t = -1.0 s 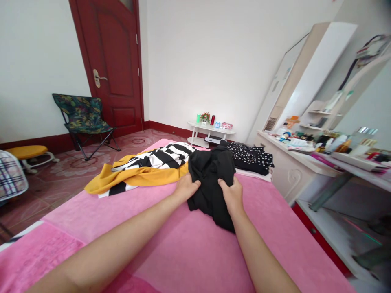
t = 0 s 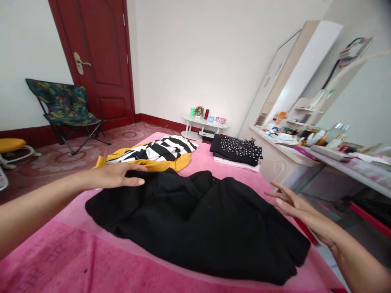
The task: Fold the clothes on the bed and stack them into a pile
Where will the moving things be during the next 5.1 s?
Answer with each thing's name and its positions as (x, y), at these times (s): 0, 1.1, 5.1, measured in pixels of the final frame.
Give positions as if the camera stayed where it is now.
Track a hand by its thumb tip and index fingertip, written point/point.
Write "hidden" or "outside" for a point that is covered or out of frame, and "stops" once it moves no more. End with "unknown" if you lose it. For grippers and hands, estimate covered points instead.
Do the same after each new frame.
black long-sleeved top: hidden (205, 198) (208, 226)
right hand: (271, 201)/(269, 182) (296, 178)/(303, 175) (297, 199)/(292, 191)

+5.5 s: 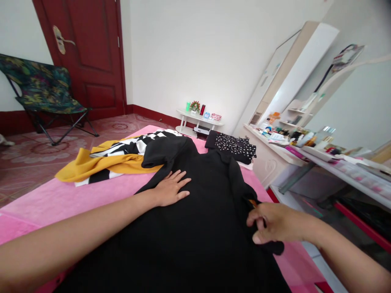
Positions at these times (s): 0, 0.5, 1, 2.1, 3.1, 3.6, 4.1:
black long-sleeved top: (195, 218) (194, 202) (200, 198) (203, 206) (181, 209) (182, 207) (195, 218)
left hand: (189, 194)/(191, 180) (175, 158)/(181, 156) (204, 164)/(201, 158) (197, 177)/(191, 167) (151, 155)/(141, 159) unknown
right hand: (256, 226)/(249, 217) (238, 182)/(231, 175) (214, 168)/(214, 162) (224, 180)/(226, 174) (211, 175)/(214, 171) (215, 174)/(216, 170) (231, 169)/(226, 165)

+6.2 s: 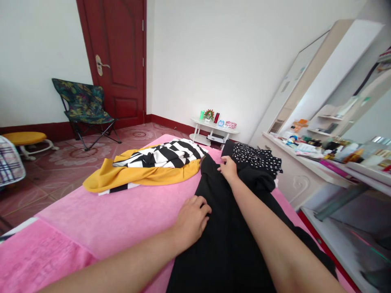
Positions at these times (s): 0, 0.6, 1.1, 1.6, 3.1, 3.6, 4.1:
black long-sleeved top: (229, 226) (224, 210) (221, 220) (209, 214) (230, 269) (224, 234) (223, 226)
left hand: (206, 218)/(211, 213) (205, 218)/(211, 215) (204, 214)/(203, 192) (193, 195)/(194, 184) outside (210, 193)/(213, 180) (216, 200)/(214, 186)
right hand: (221, 164)/(221, 158) (211, 159)/(214, 156) (208, 164)/(208, 166) unknown

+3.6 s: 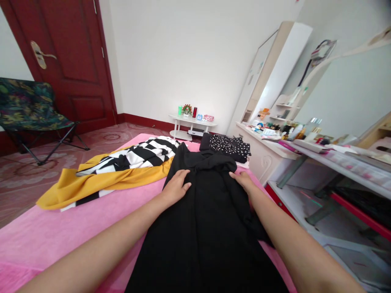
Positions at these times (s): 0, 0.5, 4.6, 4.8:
black long-sleeved top: (205, 216) (205, 210) (194, 228) (195, 227)
left hand: (189, 183)/(191, 171) (196, 189)/(193, 177) unknown

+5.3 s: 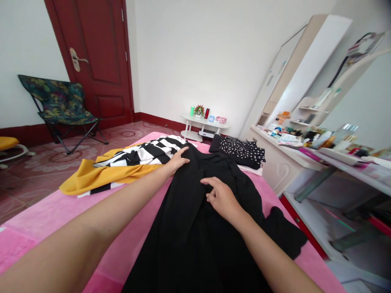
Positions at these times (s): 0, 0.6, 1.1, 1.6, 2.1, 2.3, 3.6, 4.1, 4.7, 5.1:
black long-sleeved top: (202, 216) (201, 209) (199, 227) (202, 241) (202, 232) (203, 228) (197, 219) (202, 233) (205, 233) (204, 227)
left hand: (190, 161)/(189, 148) (195, 156)/(197, 147) (190, 184)/(196, 173) outside/(183, 285) (138, 260)/(145, 271) (141, 275)/outside (196, 167)/(194, 161) (183, 244)/(189, 215) outside (217, 248)/(218, 245)
right hand: (209, 198)/(199, 186) (210, 184)/(207, 187) (205, 191)/(201, 186) (223, 251)/(206, 241) (205, 267)/(189, 266) (202, 264)/(189, 268) (198, 203)/(188, 195) (210, 204)/(198, 195) (212, 196)/(205, 194) (211, 200)/(205, 200)

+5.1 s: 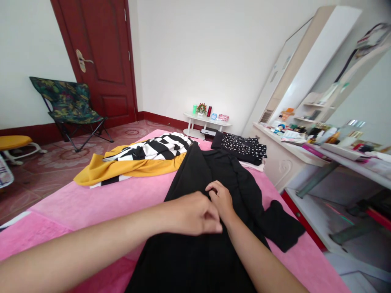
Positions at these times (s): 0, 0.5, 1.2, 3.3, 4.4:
black long-sleeved top: (205, 215) (207, 217) (208, 220) (190, 208) (189, 219)
left hand: (216, 230)/(218, 229) (210, 190)/(212, 181) (211, 192)/(218, 186) (181, 142)/(181, 138) (201, 170)/(197, 162)
right hand: (212, 192)/(207, 192) (213, 203)/(205, 191) (285, 144)/(280, 145) (212, 251)/(208, 253) (204, 163)/(203, 161)

